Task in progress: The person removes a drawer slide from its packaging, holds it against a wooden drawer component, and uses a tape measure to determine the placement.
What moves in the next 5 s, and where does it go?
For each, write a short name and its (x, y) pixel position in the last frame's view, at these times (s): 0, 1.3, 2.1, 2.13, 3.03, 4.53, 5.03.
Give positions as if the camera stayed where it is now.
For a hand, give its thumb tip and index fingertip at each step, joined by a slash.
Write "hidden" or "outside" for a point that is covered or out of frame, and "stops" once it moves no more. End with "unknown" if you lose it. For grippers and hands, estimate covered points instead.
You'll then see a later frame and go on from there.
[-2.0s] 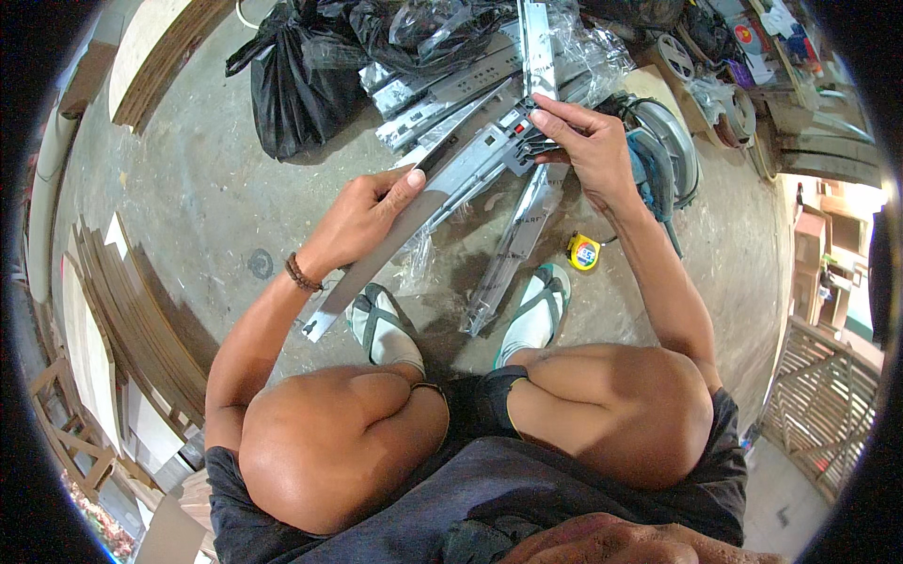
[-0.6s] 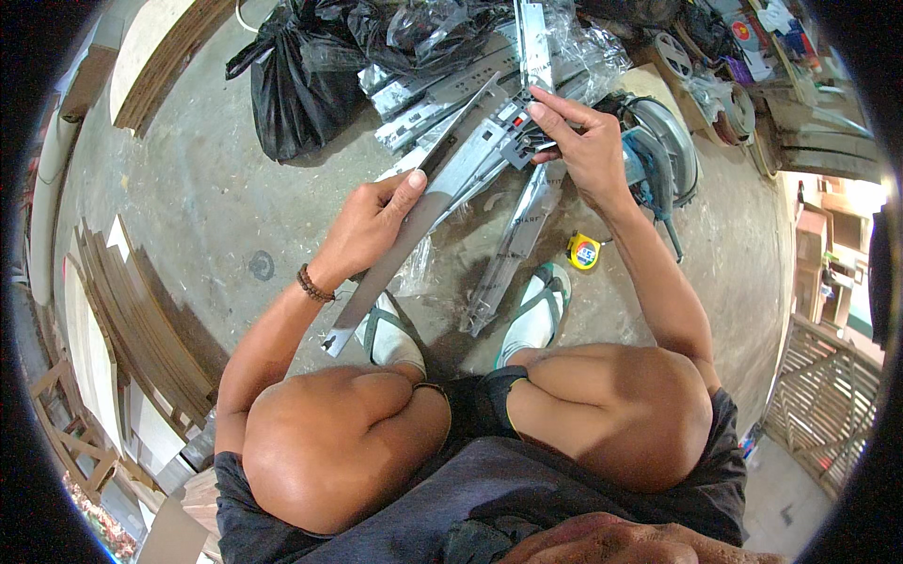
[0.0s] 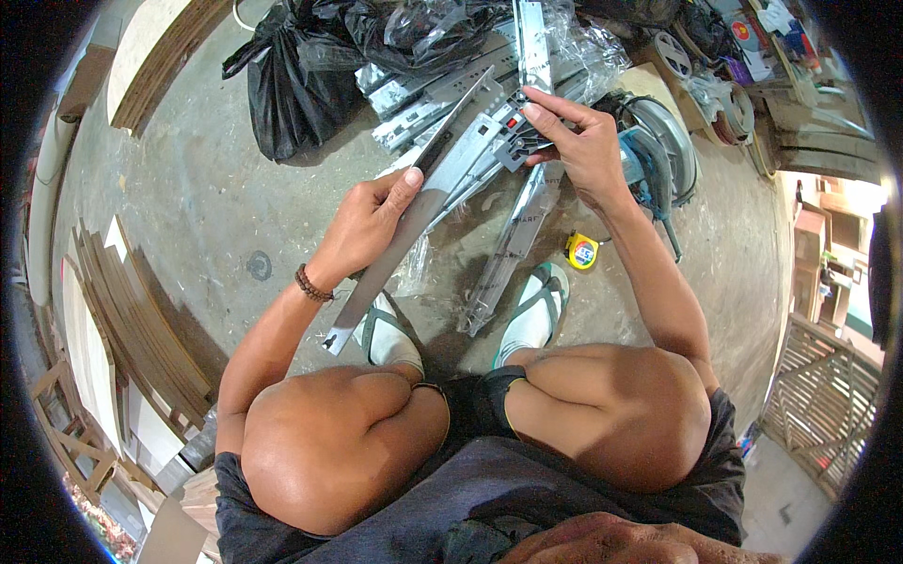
yellow tape measure: (581, 251) (581, 251) (581, 251) (581, 251) (581, 251) (658, 546) outside
left hand: (417, 172)/(409, 201) (417, 171)/(401, 206) (416, 175)/(406, 163) stops
right hand: (529, 110)/(520, 96) (534, 99)/(527, 85) (536, 105)/(528, 87) (535, 106)/(528, 89) (539, 99)/(528, 87) (666, 548)/(644, 551) outside

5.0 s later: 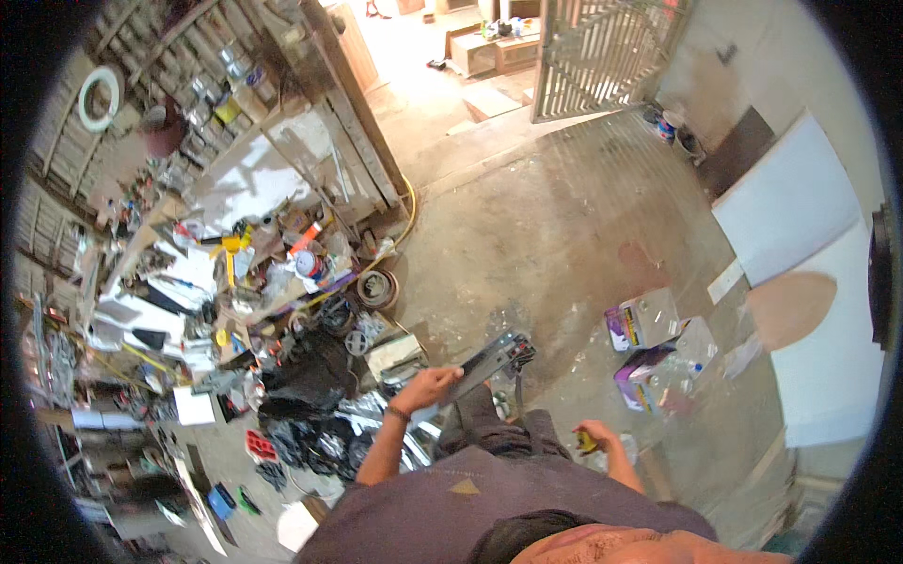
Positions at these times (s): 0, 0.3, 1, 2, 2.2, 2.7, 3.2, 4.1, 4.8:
metal drawer slide with red-tabbed clip: (477, 369) (520, 331) (475, 320) (441, 366) (441, 366) (454, 336) (503, 233) (544, 104) (497, 41)
metal drawer slide: (367, 418) (367, 418) (367, 418) (366, 417) (365, 414) (370, 416) (407, 329) (412, 93) (398, 51)
clear plastic sleeve: hidden hidden (342, 388) (362, 415) (360, 411) (365, 414) (396, 315) (413, 74) (397, 40)
yellow tape measure: (584, 441) (588, 346) hidden hidden hidden hidden hidden hidden hidden
left hand: (457, 373)/(458, 375) (487, 322)/(484, 327) (496, 298)/(486, 310) (397, 418)/(397, 437) (396, 414)/(398, 429) (398, 423)/(400, 423) (423, 348)/(434, 351) (413, 110)/(418, 115) (400, 58)/(403, 61)
right hand: (577, 427)/(573, 431) (579, 328)/(571, 336) (508, 302)/(516, 295) (457, 381)/(466, 377) (457, 381)/(467, 376) (474, 353)/(483, 352) (521, 259)/(536, 267) (537, 109)/(543, 127) (494, 43)/(502, 54)

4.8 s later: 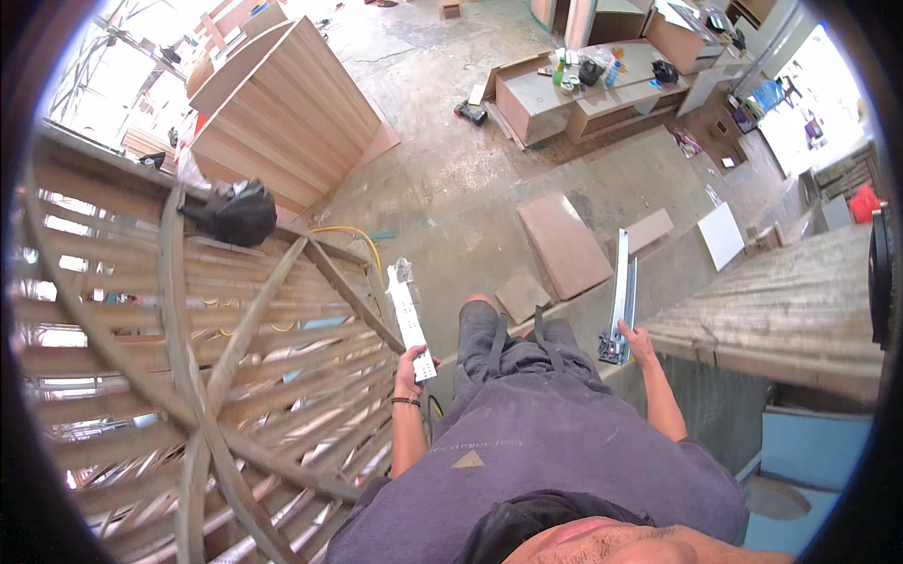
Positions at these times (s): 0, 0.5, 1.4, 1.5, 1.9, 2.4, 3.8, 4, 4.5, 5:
metal drawer slide with red-tabbed clip: (622, 293) (551, 122) outside outside outside outside (615, 3) (613, 2) (613, 3) outside
metal drawer slide: (411, 324) (377, 137) outside outside outside outside outside outside outside outside
clear plastic sleeve: (405, 303) (377, 128) outside outside outside outside outside outside outside outside
yellow tape measure: hidden hidden hidden hidden hidden outside hidden hidden hidden (634, 12)
left hand: (420, 345)/(426, 348) (381, 158)/(384, 163) (404, 6)/(404, 10) outside outside outside outside outside outside outside
right hand: (619, 324)/(622, 337) (550, 138)/(553, 155) outside/(512, 8) outside/(513, 3) outside outside (623, 9)/(629, 14) (622, 8)/(628, 13) (622, 9)/(629, 13) (627, 1)/(630, 8)

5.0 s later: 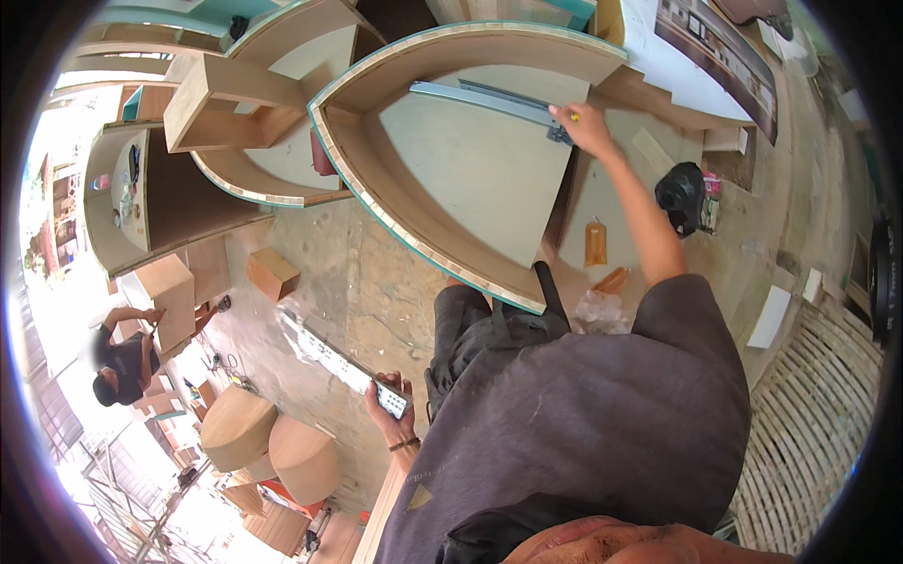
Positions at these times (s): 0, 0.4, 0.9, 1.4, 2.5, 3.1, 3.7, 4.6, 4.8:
metal drawer slide: (347, 367) (366, 274) (455, 276) (475, 274) (463, 192) (384, 197) (317, 234) (281, 305) (278, 314)
clear plastic sleeve: (325, 350) (344, 237) (452, 234) (483, 250) (496, 114) (440, 156) (334, 200) (291, 294) (288, 305)
yellow tape measure: (574, 117) (570, 239) (607, 228) (609, 233) (618, 231) stops
left hand: (369, 385)/(381, 378) (406, 348)/(416, 327) (463, 354)/(465, 349) (476, 356)/(464, 332) (360, 180)/(422, 171) (386, 182)/(410, 175) (253, 220)/(275, 199) (217, 303)/(235, 284) (213, 320)/(225, 300)
right hand: (549, 116)/(561, 119) (562, 215)/(560, 221) (590, 224)/(614, 222) (608, 231)/(619, 224) (438, 286)/(466, 230) (429, 284)/(441, 219) (450, 261)/(453, 239) (398, 360)/(397, 359) (394, 369)/(393, 370)

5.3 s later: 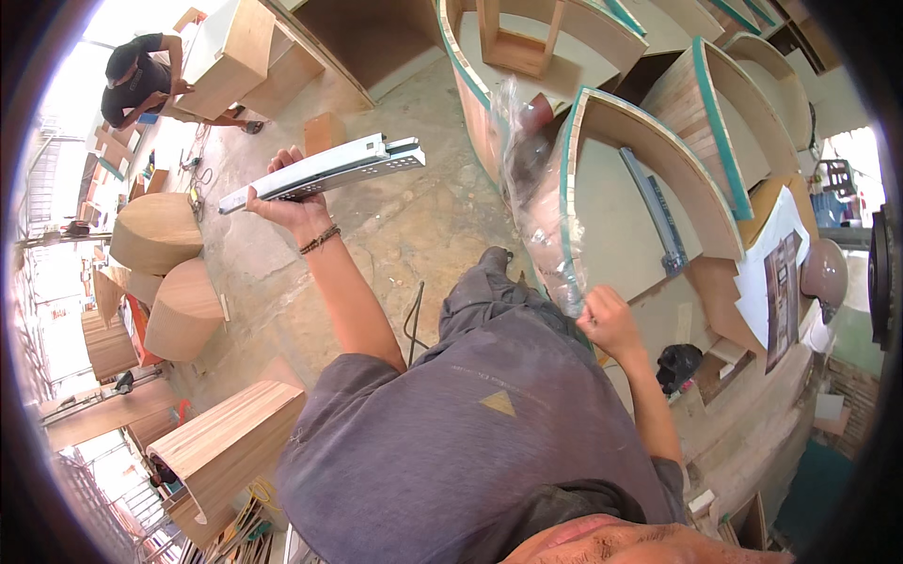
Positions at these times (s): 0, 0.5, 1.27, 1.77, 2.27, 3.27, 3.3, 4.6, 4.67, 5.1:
metal drawer slide: (327, 171) (419, 159) (643, 265) (613, 240) (607, 232) (598, 235) (599, 235) (596, 234) (589, 229) (620, 242)
clear plastic sleeve: (540, 204) (546, 216) (554, 234) hidden hidden hidden hidden hidden hidden hidden
left hand: (249, 189)/(274, 166) (377, 128)/(405, 114) (655, 249)/(638, 254) (609, 215)/(602, 230) (598, 203)/(592, 217) (581, 206)/(572, 218) (582, 206)/(572, 218) (581, 205)/(570, 216) (582, 203)/(569, 213) (628, 292)/(617, 282)
right hand: (583, 310)/(594, 310) (551, 235)/(564, 205) (628, 325)/(641, 321) (617, 292)/(632, 284) (624, 300)/(622, 300) (612, 295)/(616, 298) (612, 295)/(616, 298) (613, 305)/(617, 304) (617, 313)/(620, 312) (617, 351)/(626, 361)

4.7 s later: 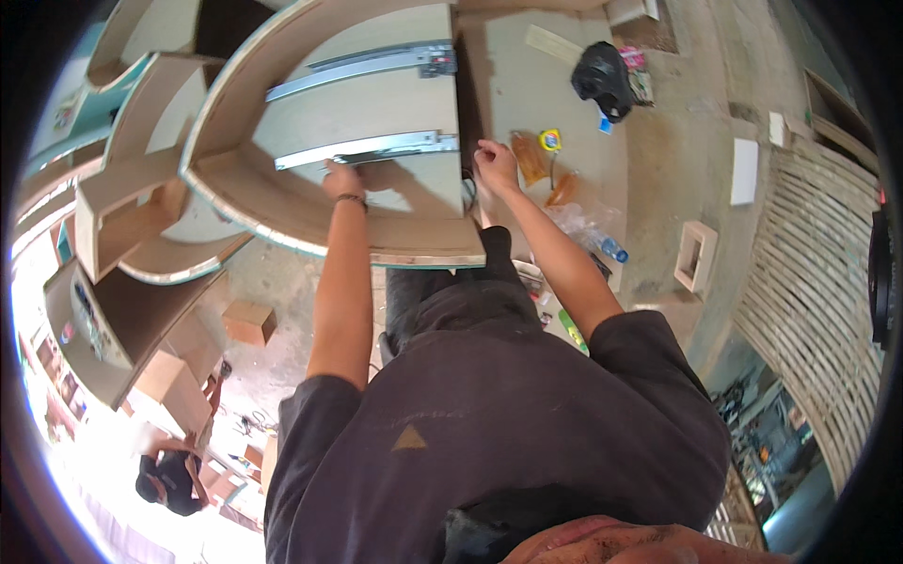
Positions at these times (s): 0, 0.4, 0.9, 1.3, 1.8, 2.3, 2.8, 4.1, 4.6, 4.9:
yellow tape measure: (549, 140) (552, 145) (561, 137) (495, 122) (493, 82) (553, 73) (551, 72) (565, 72) stops
left hand: (329, 157)/(342, 168) (422, 182)/(414, 179) (439, 168)/(429, 154) (474, 109)/(471, 117) (363, 73)/(368, 76) (283, 92)/(284, 96) (281, 91)/(282, 96) (440, 73)/(431, 77) stops
right hand: (481, 154)/(484, 146) (545, 147)/(565, 140) (549, 139)/(568, 128) (493, 131)/(490, 97) (495, 97)/(480, 67) (567, 86)/(553, 61) (555, 83)/(544, 61) (564, 81)/(553, 61) stops

